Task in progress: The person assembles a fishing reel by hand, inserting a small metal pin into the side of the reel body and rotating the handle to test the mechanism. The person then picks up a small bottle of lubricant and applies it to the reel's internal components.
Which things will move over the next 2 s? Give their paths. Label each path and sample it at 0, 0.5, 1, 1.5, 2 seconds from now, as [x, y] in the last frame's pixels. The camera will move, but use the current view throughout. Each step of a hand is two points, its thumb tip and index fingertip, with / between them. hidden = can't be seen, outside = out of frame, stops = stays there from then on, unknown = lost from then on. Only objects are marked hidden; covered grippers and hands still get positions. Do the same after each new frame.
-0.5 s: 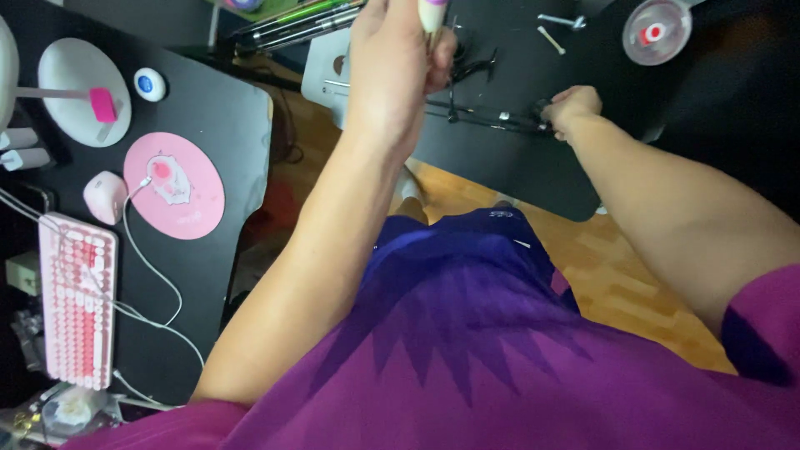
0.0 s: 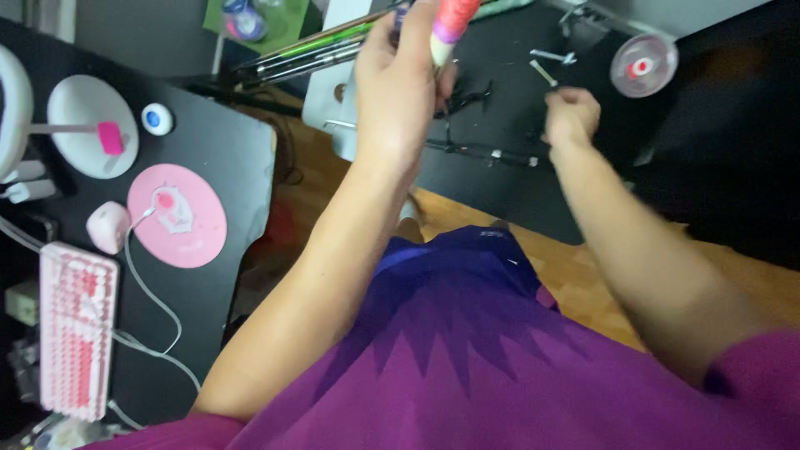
multicolor pen with yellow end: [450, 25] [535, 88] [580, 130] [644, 93] [527, 175]
purple and black fishing reel spool: [402, 18] [434, 31] [470, 38] [526, 158] [438, 46]
left hand: outside/[446, 28] [474, 9]/[456, 2] outside/[499, 31] [545, 102]/[512, 109] [402, 15]/[425, 77]
right hand: [551, 95]/[556, 95] [607, 22]/[572, 26] [668, 29]/[598, 54] [568, 9]/[610, 57] [490, 142]/[489, 143]

